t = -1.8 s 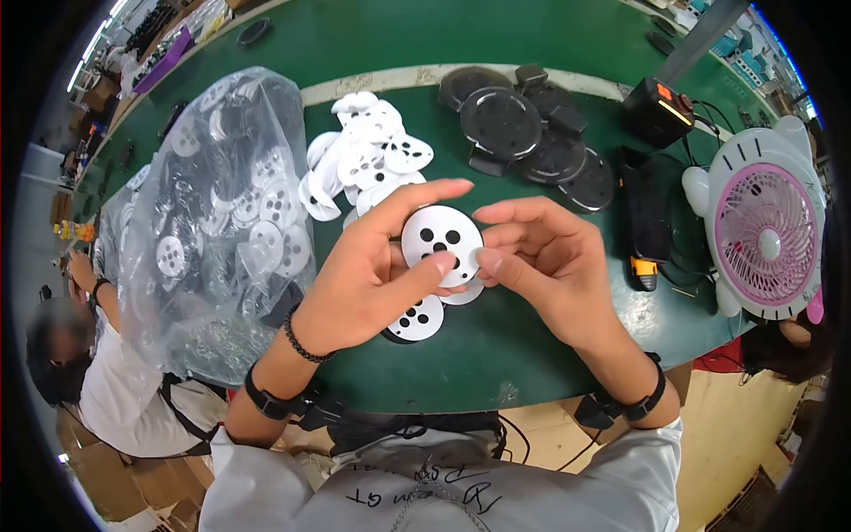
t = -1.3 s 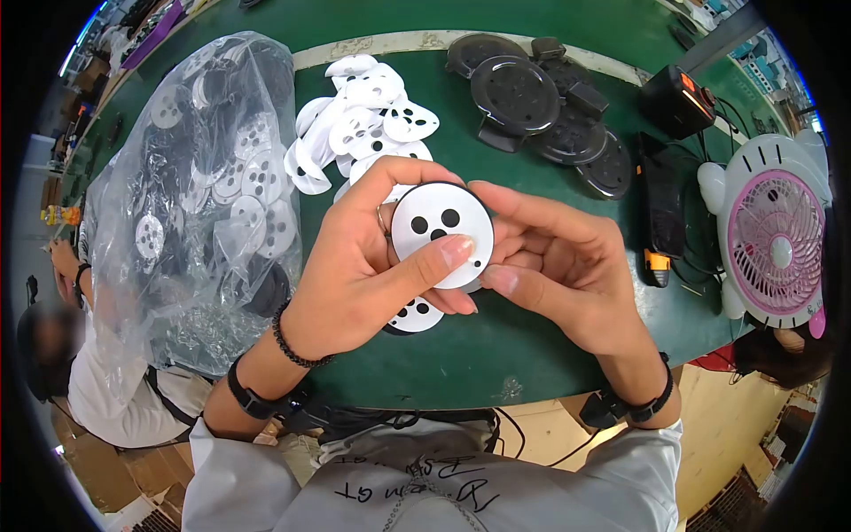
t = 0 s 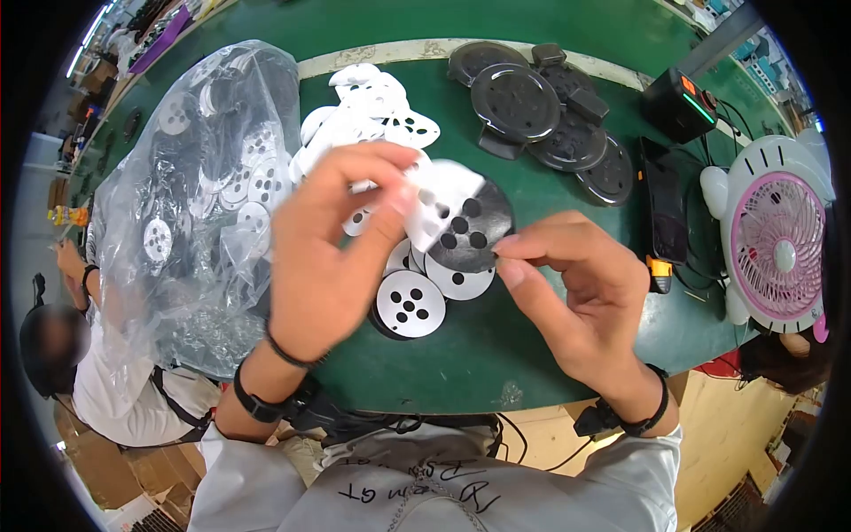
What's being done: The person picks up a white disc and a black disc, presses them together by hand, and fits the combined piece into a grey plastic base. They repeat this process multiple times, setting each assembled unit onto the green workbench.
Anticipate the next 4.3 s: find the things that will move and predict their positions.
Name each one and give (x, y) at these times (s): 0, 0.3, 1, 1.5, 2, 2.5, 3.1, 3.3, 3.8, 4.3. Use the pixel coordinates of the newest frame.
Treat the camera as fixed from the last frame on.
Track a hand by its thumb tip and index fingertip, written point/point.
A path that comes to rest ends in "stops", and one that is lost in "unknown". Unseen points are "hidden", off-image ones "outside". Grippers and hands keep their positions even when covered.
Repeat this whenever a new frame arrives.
black adhesive pad disc: (468, 225) (569, 153) (638, 156) (561, 261) (508, 232) (522, 231) (524, 233) (525, 233) (519, 231) (534, 223)
white backing paper disc: (436, 202) (333, 136) hidden hidden hidden hidden hidden hidden hidden hidden
grey plastic base: (515, 102) (515, 102) (528, 119) (500, 162) (525, 209) (533, 219) (533, 217) (533, 215) (523, 216) (527, 203)
left hand: (400, 195)/(401, 181) (319, 125)/(317, 106) (513, 116)/(490, 73) (429, 179)/(439, 123) (427, 250)/(438, 215) (437, 247)/(452, 224) (446, 253)/(450, 227) (451, 259)/(453, 224) (447, 265)/(443, 232) (460, 265)/(442, 223)
right hand: (515, 270)/(512, 238) (598, 220)/(604, 166) (640, 176)/(661, 116) (570, 264)/(593, 213) (544, 271)/(549, 262) (544, 287)/(549, 277) (546, 283)/(547, 269) (547, 281)/(548, 267) (545, 277)/(540, 259) (566, 248)/(682, 159)

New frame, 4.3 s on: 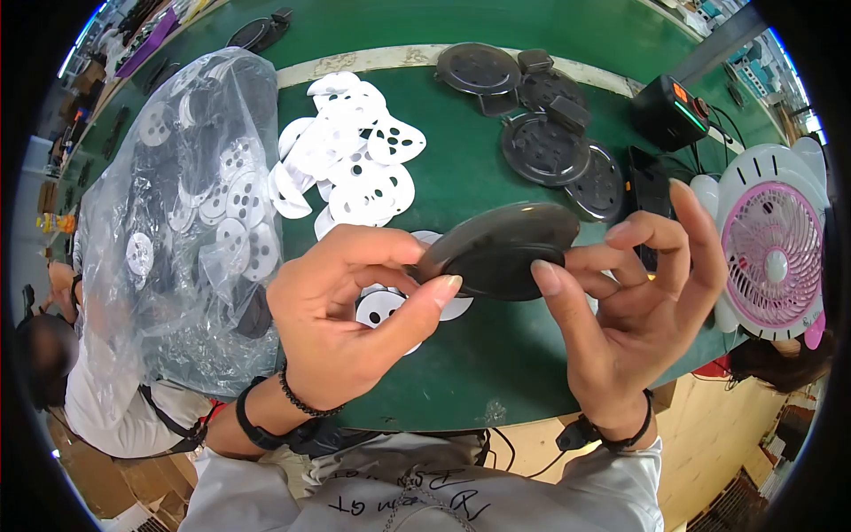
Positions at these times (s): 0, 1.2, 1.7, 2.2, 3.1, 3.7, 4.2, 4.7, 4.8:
black adhesive pad disc: (505, 271) outside stops
grey plastic base: (500, 245) outside stops
grey plastic base: (257, 33) (257, 33) outside (547, 99) (504, 100) stops
black adhesive pad disc: (443, 287) (443, 287) (443, 287) (443, 287) (444, 259) (433, 284) (431, 284) (452, 299) (456, 304)
white backing paper disc: (455, 306) (455, 306) (455, 306) (455, 306) (444, 268) (430, 287) (428, 287) (449, 301) (450, 306)
left hand: (435, 293)/(416, 251) (362, 2)/outside outside (585, 96)/(538, 41) (454, 296)/(444, 202) (444, 312)/(439, 216) (446, 312)/(444, 217) (470, 347)/(470, 239) (482, 364)/(482, 243)
right hand: (547, 273)/(675, 180) (595, 226)/(592, 183) (606, 209)/(607, 177) (633, 181)/(625, 165) (509, 311)/(499, 254) (492, 320)/(471, 261) (488, 323)/(471, 263) (473, 312)/(487, 260) (466, 316)/(488, 264)

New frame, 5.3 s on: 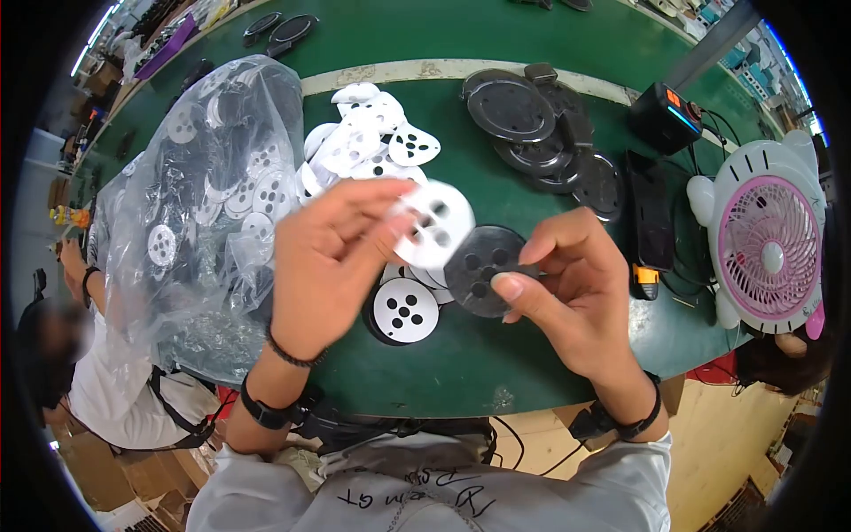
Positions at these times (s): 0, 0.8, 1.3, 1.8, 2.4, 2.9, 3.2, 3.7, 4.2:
grey plastic base: (511, 109) (524, 115) (510, 207) (506, 215) (524, 221) (542, 235) (545, 235) (524, 229) (525, 235)
black adhesive pad disc: (489, 270) (605, 188) (583, 281) (641, 273) (531, 272) (537, 267) (541, 268) (524, 248) (533, 244)
left hand: (401, 223)/(405, 179) (492, 105)/(484, 70) (453, 204)/(428, 112) (459, 246)/(462, 184) (448, 245)/(457, 193) (454, 254)/(482, 216) (454, 255)/(487, 220) (466, 272)/(464, 233) (481, 268)/(481, 239)
right hand: (498, 290)/(528, 260) (618, 212)/(633, 175) (565, 296)/(600, 241) (621, 277)/(680, 228) (548, 282)/(568, 274) (556, 281)/(570, 269) (558, 276)/(572, 268) (564, 257)/(571, 229) (566, 241)/(606, 194)

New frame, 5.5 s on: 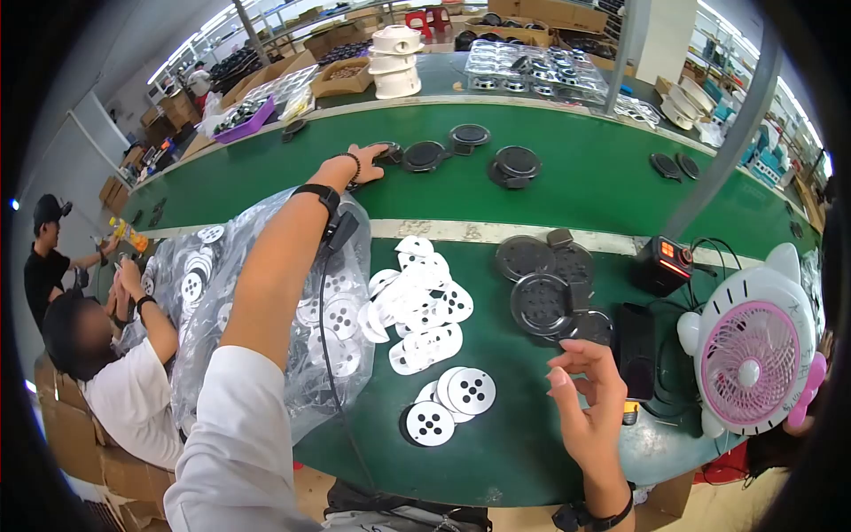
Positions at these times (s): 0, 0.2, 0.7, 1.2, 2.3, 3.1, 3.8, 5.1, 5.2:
grey plastic base: (386, 153) (364, 149) (546, 274) (526, 291) stops
black adhesive pad disc: (471, 391) (471, 391) (471, 391) (471, 391) (442, 404) (431, 396) (431, 399) (451, 385) (459, 373)
white backing paper disc: (471, 391) (471, 391) (471, 391) (471, 391) (436, 404) (426, 396) (426, 398) (439, 372) (417, 351)
left hand: (387, 176)/(384, 147) (368, 147)/(363, 138) (541, 314)/(555, 262) (406, 443)/(414, 396) (432, 416)/(440, 367) (426, 405)/(436, 367) (429, 411)/(440, 372) (413, 380)/(413, 374) (388, 352)/(387, 344)
right hand: (555, 373)/(566, 346) (560, 372)/(571, 345) (596, 347)/(606, 326) (554, 371)/(567, 348) (461, 397)/(451, 370) (453, 418)/(439, 371) (451, 422)/(437, 379) (462, 409)/(479, 391) (473, 405)/(483, 387)

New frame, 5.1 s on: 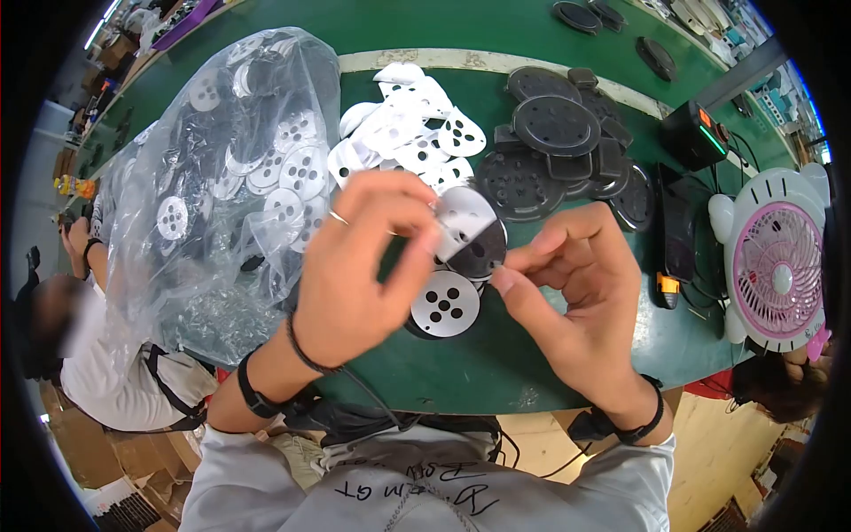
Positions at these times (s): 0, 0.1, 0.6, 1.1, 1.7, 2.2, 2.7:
grey plastic base: (556, 126) (556, 126) (556, 126) (559, 126) (363, 311) (390, 265) (485, 188)
black adhesive pad disc: (473, 243) (488, 225) (702, 144) (712, 160) (716, 189) (518, 355) (564, 339)
white backing paper disc: (460, 221) (423, 191) hidden hidden hidden hidden hidden
left hand: (423, 233)/(425, 221) (380, 191)/(377, 178) (484, 123)/(465, 75) (557, 146)/(545, 73) (319, 348)/(293, 269) (363, 294)/(351, 202) (445, 211)/(447, 173)
right hand: (508, 275)/(535, 243) (528, 267)/(546, 234) (712, 184)/(709, 137) (703, 169)/(710, 138) (722, 213)/(741, 149) (551, 342)/(571, 276) (593, 321)/(615, 318)

